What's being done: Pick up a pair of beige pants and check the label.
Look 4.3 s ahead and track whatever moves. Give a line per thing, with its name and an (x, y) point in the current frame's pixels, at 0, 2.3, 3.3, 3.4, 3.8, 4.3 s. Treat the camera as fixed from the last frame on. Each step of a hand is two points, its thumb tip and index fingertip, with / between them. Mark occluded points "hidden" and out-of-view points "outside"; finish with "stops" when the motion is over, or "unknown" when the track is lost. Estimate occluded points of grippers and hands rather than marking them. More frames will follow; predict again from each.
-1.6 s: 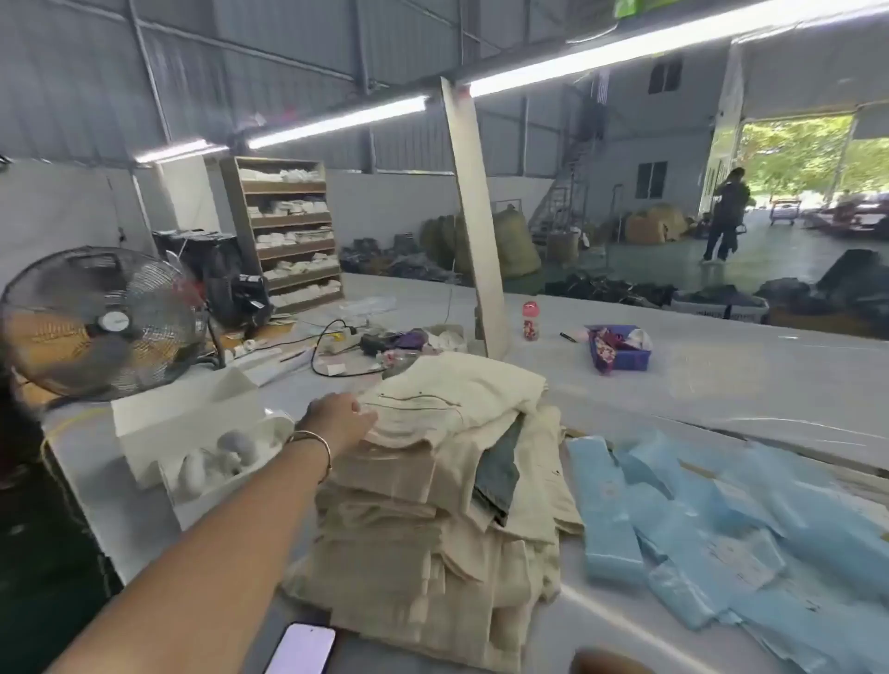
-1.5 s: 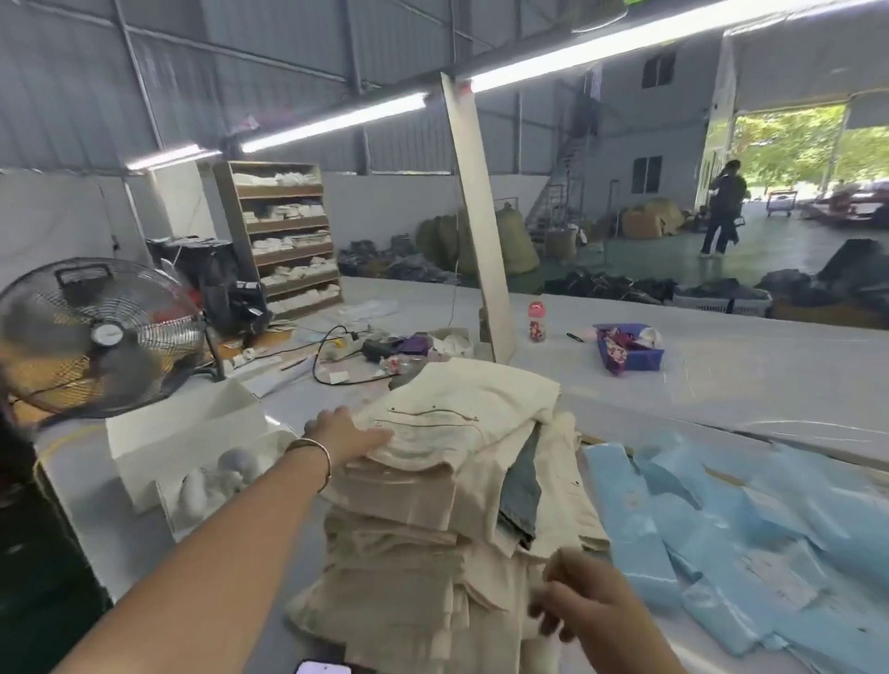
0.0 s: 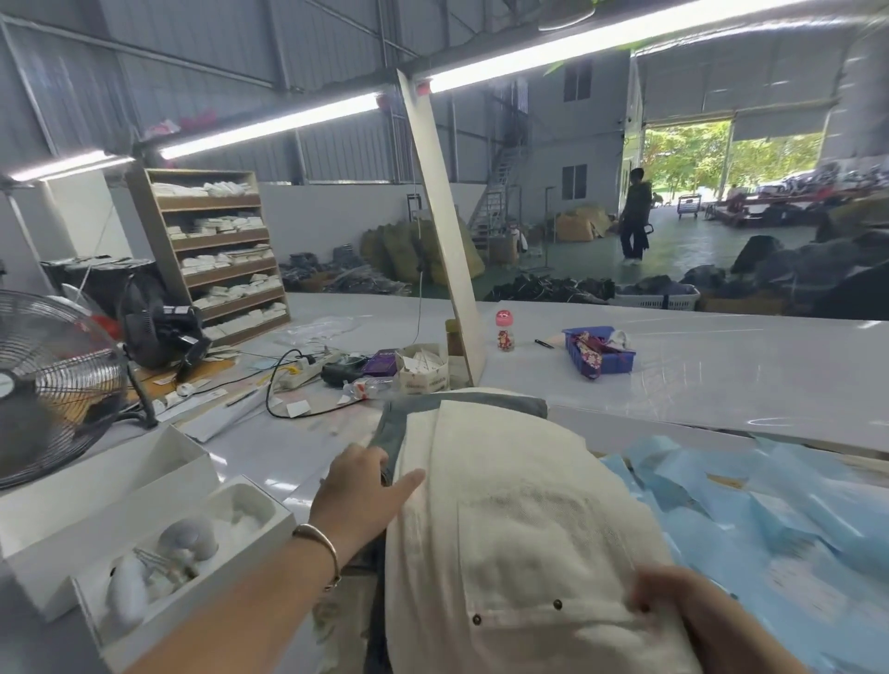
beige pants: (528, 549) hidden outside outside outside outside
left hand: (423, 468)/(391, 468) outside outside outside outside unknown

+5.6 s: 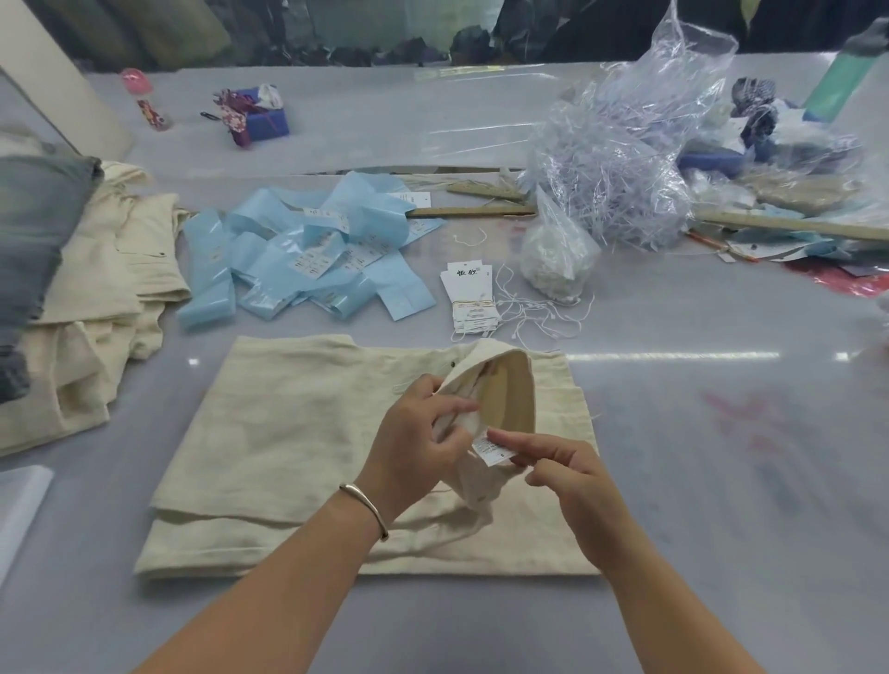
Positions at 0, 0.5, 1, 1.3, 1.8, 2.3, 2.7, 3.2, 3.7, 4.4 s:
beige pants: (368, 459) (458, 475) stops
blue sticker backing strip: (308, 253) (308, 253) (305, 252) (289, 244) (310, 251) (292, 247) (297, 242) (289, 240) (306, 252) (294, 255)
left hand: (461, 422)/(476, 399) (304, 351)/(301, 358) (288, 288)/(264, 277) (291, 265)/(284, 288) (248, 282)/(269, 262) (229, 296)/(250, 292) (183, 267)/(189, 253) (152, 253)/(168, 232) (209, 266)/(222, 228) (272, 258)/(278, 251)
right hand: (522, 477)/(484, 440) (386, 343)/(369, 340) (312, 335)/(297, 331) (284, 306)/(282, 270) (298, 299)/(321, 283) (307, 284)/(295, 276) (340, 289)/(340, 281) (303, 299)/(314, 275) (308, 268)/(313, 254) (298, 256)/(298, 245)

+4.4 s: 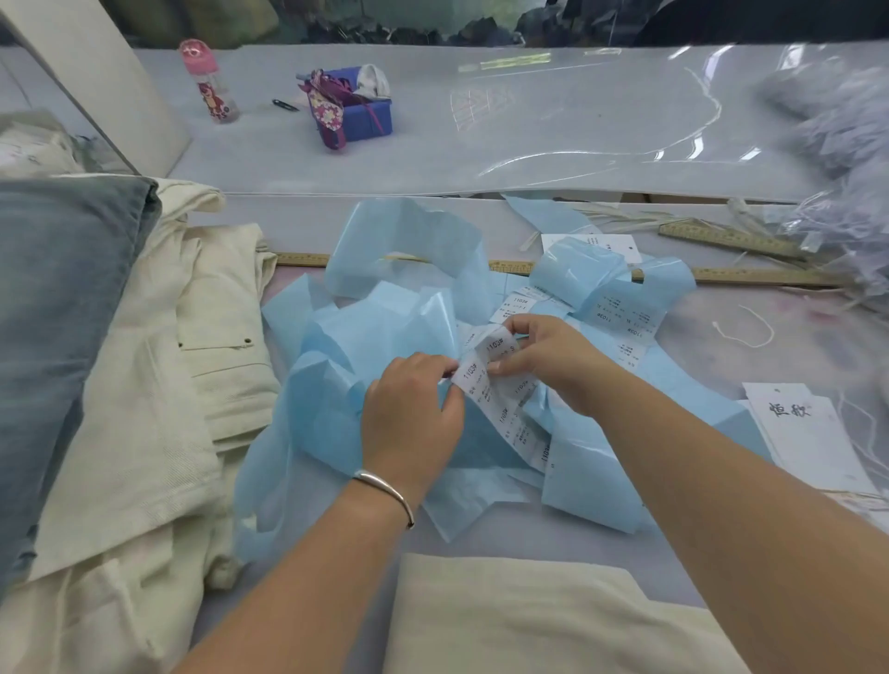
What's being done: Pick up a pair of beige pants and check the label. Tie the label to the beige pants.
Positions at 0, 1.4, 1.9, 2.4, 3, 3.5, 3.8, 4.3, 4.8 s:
blue sticker backing strip: (479, 368) (497, 363) (488, 363) stops
small white size sticker: (475, 370) (468, 350) (669, 513) outside (886, 517) (850, 482) outside outside hidden
white paper hang tag: (806, 445) (806, 445) (806, 445) (806, 445) (806, 445) (825, 460) outside outside hidden
left hand: (448, 380)/(454, 363) (431, 340)/(430, 345) (625, 467)/(667, 468) outside (877, 553)/outside (846, 541)/(870, 512) outside outside unknown
right hand: (488, 371)/(488, 351) (505, 310)/(502, 297) (686, 516)/(705, 529) outside (791, 438)/(780, 359) (819, 406)/(792, 388) outside outside unknown

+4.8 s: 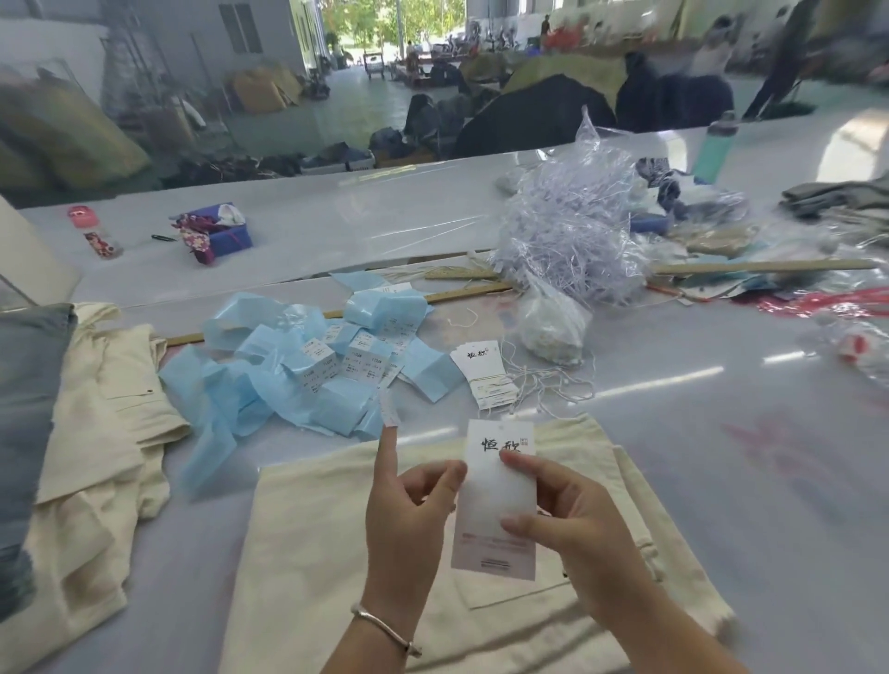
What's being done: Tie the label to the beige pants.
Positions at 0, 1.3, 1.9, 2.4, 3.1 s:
small white size sticker: (388, 409) (493, 465) (510, 460) (520, 489) (521, 469)
white paper hang tag: (496, 497) (501, 462) (500, 472) (517, 486) (516, 465)
left hand: (460, 464)/(400, 412) (520, 487)/(486, 450) (521, 498)/(473, 421) (525, 523)/(524, 489) (512, 440)/(521, 450)
right hand: (503, 529)/(499, 460) (512, 518)/(502, 421) (505, 493)/(500, 427) (517, 452)/(521, 431) (521, 421)/(512, 420)

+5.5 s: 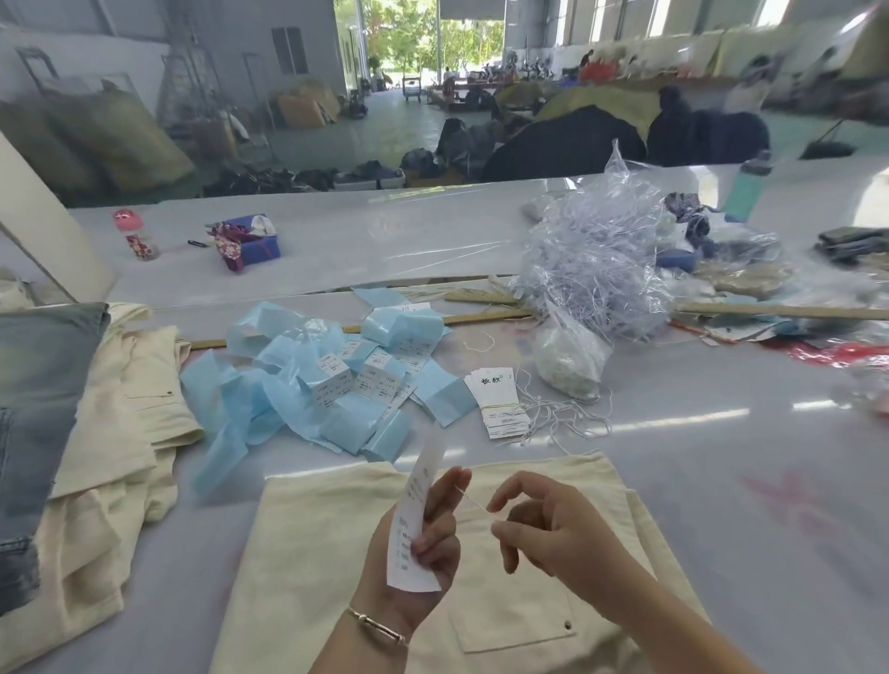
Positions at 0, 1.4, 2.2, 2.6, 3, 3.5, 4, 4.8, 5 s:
beige pants: (465, 584) (465, 584) (465, 584) (465, 584) (465, 584) (458, 584) (448, 602) (457, 592) (452, 593)
small white size sticker: (414, 507) (410, 603) (430, 618) hidden hidden hidden hidden hidden hidden
white paper hang tag: (414, 514) (412, 599) (434, 617) (522, 611) (670, 647) (830, 595) (793, 591) (784, 589) (784, 589)
thin white tag string: (460, 489) (420, 527) (416, 528) (525, 527) (668, 510) (822, 486) (638, 601) stops
left hand: (442, 479)/(461, 477) (413, 545)/(421, 524) (379, 495)/(418, 548) (513, 517)/(513, 530) (648, 471)/(648, 485) (658, 618)/(633, 592) (642, 604)/(639, 600) (607, 603)/(641, 602) (606, 595)/(630, 597)
right hand: (491, 525)/(495, 517) (427, 510)/(424, 535) (430, 520)/(427, 550) (529, 523)/(534, 550) (673, 499)/(663, 492) (817, 453)/(811, 458) (661, 607)/(648, 610) (648, 600)/(643, 619) (648, 606)/(638, 614)

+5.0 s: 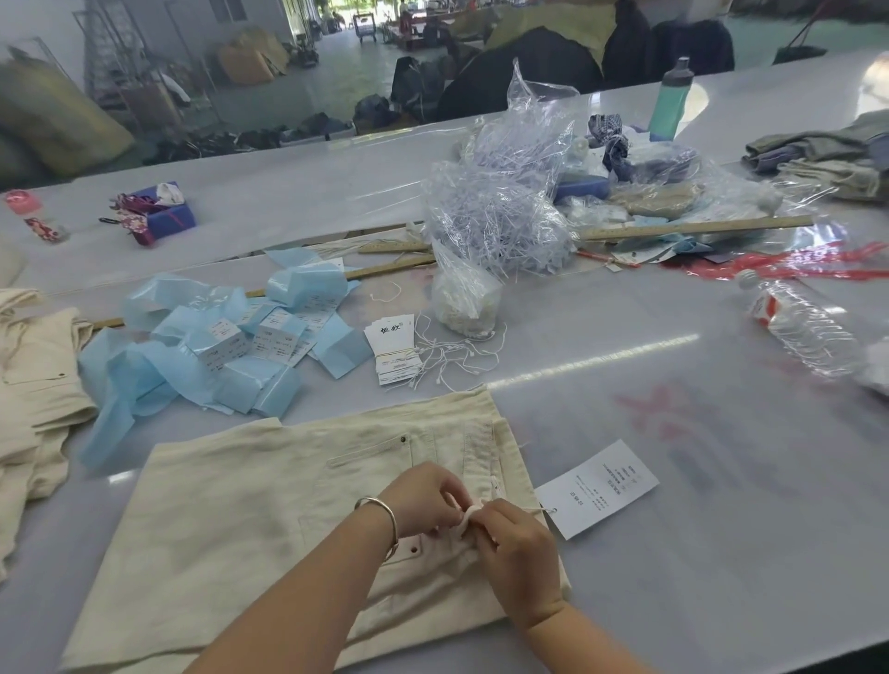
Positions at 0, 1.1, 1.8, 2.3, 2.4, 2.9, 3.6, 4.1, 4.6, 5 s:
beige pants: (320, 528) (319, 534) (319, 534) (319, 534) (319, 534) (319, 534) (319, 534) (336, 539) (344, 501) (652, 349)
white paper hang tag: (597, 489) (597, 519) (550, 505) (556, 520) (556, 522) (548, 522) (526, 526) hidden hidden hidden
thin white tag string: (472, 511) (521, 506) (533, 480) (527, 479) (525, 480) (525, 482) hidden hidden hidden hidden
left hand: (452, 513)/(472, 513) (507, 496)/(511, 487) (526, 478)/(527, 486) (524, 473)/(522, 483) (524, 474)/(522, 485) (523, 483)/(520, 489) (440, 486)/(442, 491) (158, 596)/(79, 611) (210, 462)/(201, 451) (507, 238)/(495, 241)
right hand: (476, 518)/(470, 527) (549, 501)/(542, 491) (538, 486)/(542, 490) (535, 478)/(535, 478) (535, 481)/(533, 479) (531, 485)/(531, 480) (486, 452)/(501, 459) (349, 470)/(375, 398) (411, 448)/(426, 422) (813, 352)/(851, 339)

